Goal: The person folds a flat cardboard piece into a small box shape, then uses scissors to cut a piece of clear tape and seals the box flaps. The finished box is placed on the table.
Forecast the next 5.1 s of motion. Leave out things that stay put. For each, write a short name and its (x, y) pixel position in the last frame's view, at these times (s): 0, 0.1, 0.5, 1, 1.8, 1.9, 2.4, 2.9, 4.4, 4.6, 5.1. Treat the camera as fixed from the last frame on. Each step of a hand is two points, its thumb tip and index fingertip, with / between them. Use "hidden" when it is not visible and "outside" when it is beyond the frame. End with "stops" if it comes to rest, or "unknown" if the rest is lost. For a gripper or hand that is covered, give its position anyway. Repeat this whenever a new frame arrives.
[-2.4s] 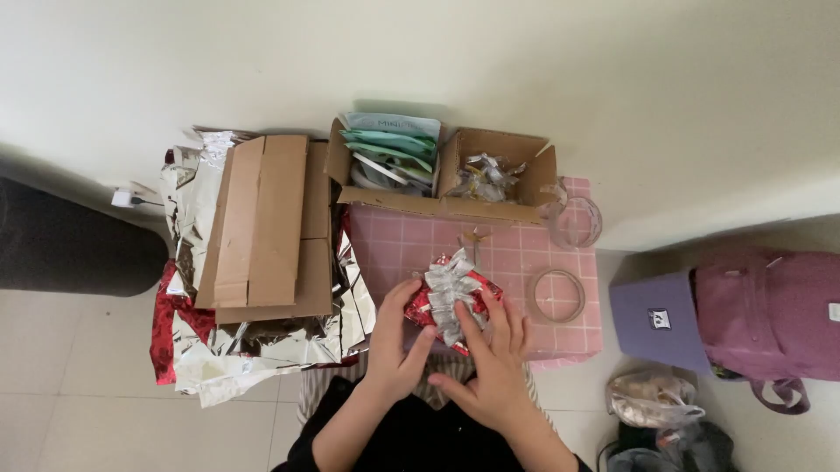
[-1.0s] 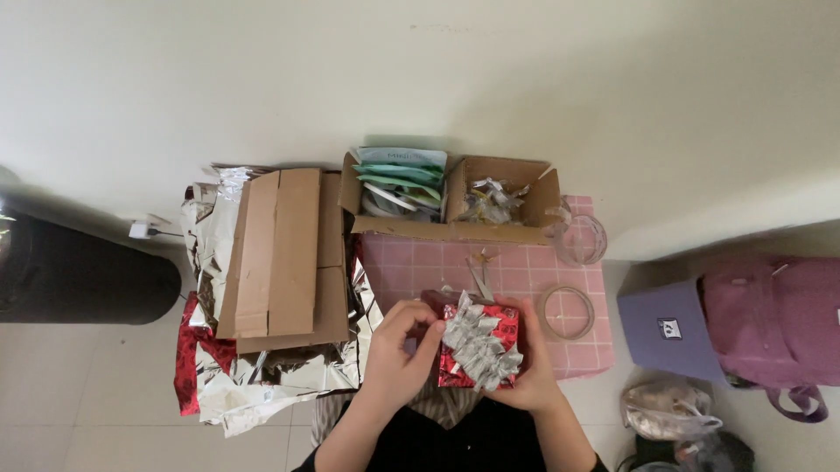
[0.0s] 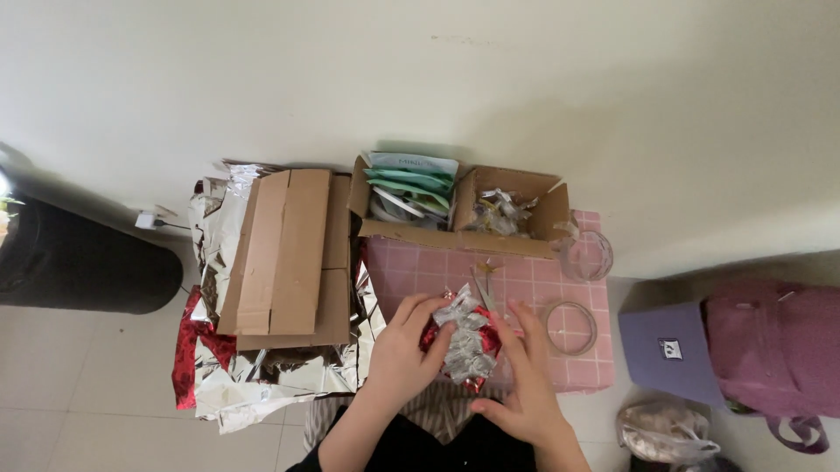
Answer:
left hand: (449, 326)/(449, 301) (450, 327)/(452, 303) (445, 332)/(449, 315) (444, 326)/(444, 309) (431, 330)/(442, 310) (425, 329)/(435, 308) (426, 332)/(438, 311) (429, 332)/(432, 314) (428, 335)/(420, 294) (429, 332)/(423, 295) (456, 375)/(427, 310)
right hand: (475, 407)/(491, 317) (460, 408)/(477, 313) (421, 395)/(455, 308) (420, 397)/(453, 306) (418, 386)/(455, 297) (430, 401)/(474, 311) (416, 427)/(465, 345) (483, 386)/(503, 340) (479, 392)/(527, 327) (468, 413)/(519, 332) (454, 405)/(512, 344)

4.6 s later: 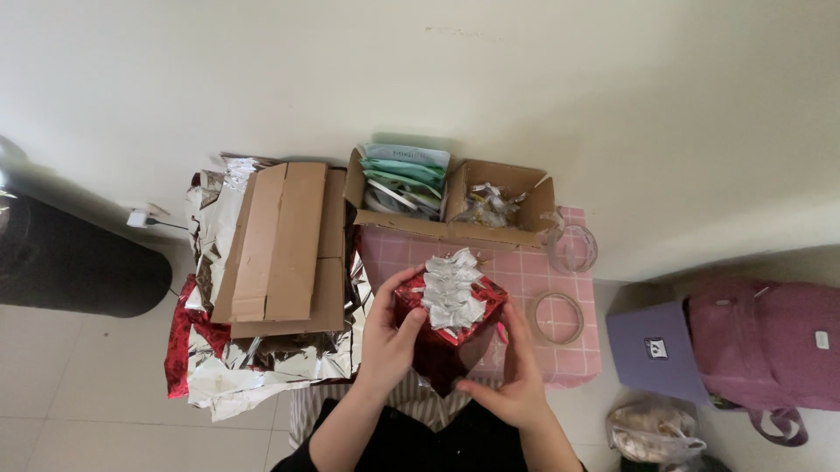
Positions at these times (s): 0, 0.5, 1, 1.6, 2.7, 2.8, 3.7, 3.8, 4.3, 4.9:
red foil gift box with silver ruffle: (449, 316) (451, 309) (456, 320) (456, 319) (463, 312) (466, 312) (466, 323) (463, 323) (483, 322) (479, 337)
left hand: (423, 307)/(417, 273) (450, 340)/(421, 283) (447, 360)/(419, 297) (451, 362)/(419, 296) (441, 353)/(412, 288) (439, 351)/(419, 288) (427, 395)/(441, 316) (441, 372)/(446, 318) (448, 352)/(452, 341) (465, 385)/(440, 302)
right hand: (461, 385)/(509, 306) (447, 380)/(503, 318) (454, 381)/(508, 346) (451, 379)/(508, 336) (463, 376)/(526, 321) (474, 370)/(532, 308) (512, 321)/(481, 307) (511, 322)/(477, 309) (533, 315)/(486, 306) (503, 322)/(493, 300)

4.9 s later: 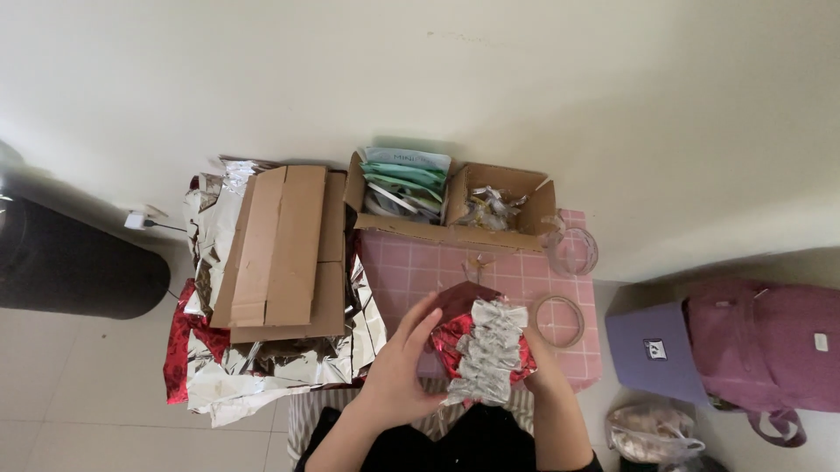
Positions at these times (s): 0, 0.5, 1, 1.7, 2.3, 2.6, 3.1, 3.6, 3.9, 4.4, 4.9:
red foil gift box with silver ruffle: (480, 342) (459, 323) (462, 351) (469, 351) (470, 344) (470, 335) (472, 323) (472, 311) (467, 309) stops
left hand: (467, 392)/(442, 309) (463, 382)/(413, 292) (435, 346)/(411, 283) (419, 330)/(422, 299) (407, 326)/(415, 301) (398, 322)/(407, 297) (401, 319)/(407, 294) (442, 357)/(411, 291) (459, 367)/(413, 290) (455, 363)/(417, 300) (459, 366)/(418, 301)
right hand: (504, 326)/(494, 304) (523, 344)/(507, 291) (501, 333)/(513, 302) (506, 313)/(492, 300) (508, 310)/(496, 303) (501, 312)/(488, 311) (491, 302)/(478, 316) (489, 304)/(476, 333) (491, 307)/(479, 345) (492, 315)/(473, 351) (497, 321)/(479, 343)

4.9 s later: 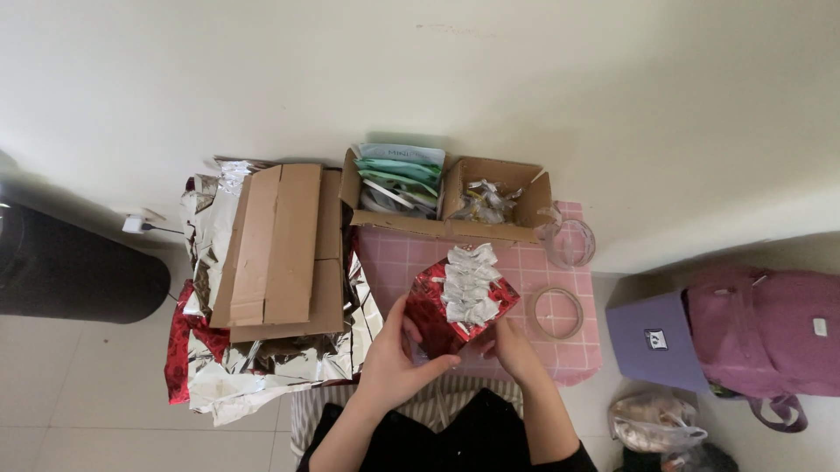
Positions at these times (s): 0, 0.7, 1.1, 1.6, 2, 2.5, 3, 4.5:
red foil gift box with silver ruffle: (461, 302) (458, 306) (462, 338) (460, 326) (473, 327) (568, 297) (593, 283) (579, 273)
clear tape roll: (568, 243) (568, 243) (568, 243) (568, 243) (568, 243) (568, 243) (568, 243) (561, 211)
left hand: (456, 358)/(415, 295) (415, 316)/(418, 323) (415, 317)/(396, 350) (401, 312)/(400, 346) (412, 317)/(412, 318) (555, 335)/(538, 271) (573, 305)/(574, 230) (540, 286)/(557, 226)
right hand: (495, 313)/(477, 336) (502, 304)/(501, 286) (496, 309)/(477, 293) (488, 307)/(466, 297) (499, 311)/(480, 295) (612, 292)/(578, 293) (629, 255)/(598, 256) (550, 222)/(574, 184)

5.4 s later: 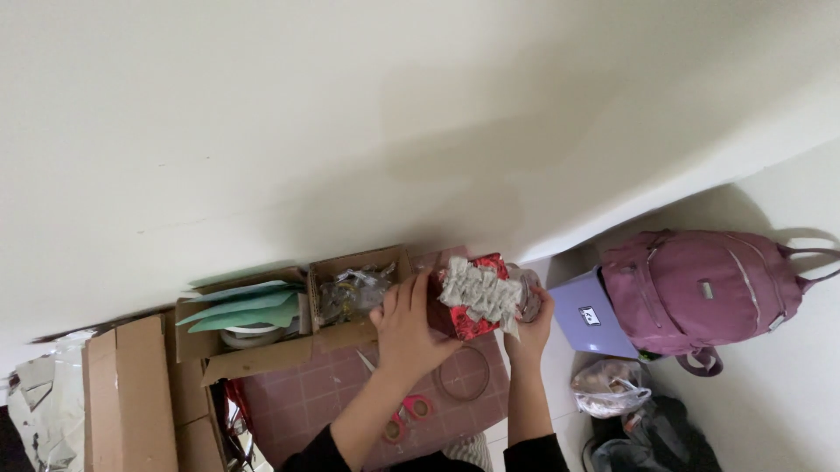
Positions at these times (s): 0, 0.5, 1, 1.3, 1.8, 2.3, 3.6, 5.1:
red foil gift box with silver ruffle: (472, 296) (452, 274) (445, 275) stops
clear tape roll: (528, 295) (503, 289) (492, 288) (487, 284) (483, 271) (484, 264) (486, 266) hidden
narrow flattened cardboard box: (133, 400) (133, 400) (133, 400) (133, 400) (133, 400) (133, 400) (133, 400) (159, 406)
left hand: (464, 347)/(429, 270) (455, 314)/(407, 259) (450, 311)/(427, 266) (443, 306)/(422, 266) (444, 308)/(422, 269) (445, 315)/(415, 268) (440, 326)/(410, 276) outside
right hand: (502, 305)/(536, 289) (476, 298)/(515, 281) (468, 298)/(504, 277) (466, 296)/(502, 272) (459, 297)/(477, 252) (483, 276)/(502, 249) (484, 274)/(511, 264) outside/(94, 467)

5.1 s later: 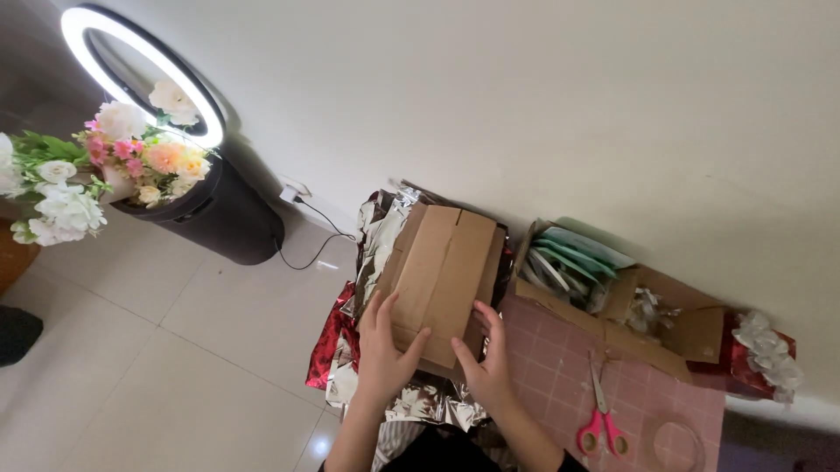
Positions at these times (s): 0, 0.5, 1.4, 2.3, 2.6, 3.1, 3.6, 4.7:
narrow flattened cardboard box: (440, 282) (456, 285) (463, 294) (506, 355) (602, 453) (637, 458) (640, 454) (643, 452)
left hand: (428, 331)/(398, 295) (443, 334)/(419, 294) (451, 345)/(426, 301) (507, 441)/(480, 398) outside outside/(659, 469) outside/(692, 432) outside/(653, 405)
right hand: (456, 338)/(476, 303) (465, 336)/(484, 306) (466, 354)/(489, 315) (526, 423)/(544, 380) outside/(624, 431) outside/(646, 422) outside/(643, 395) outside/(651, 419)

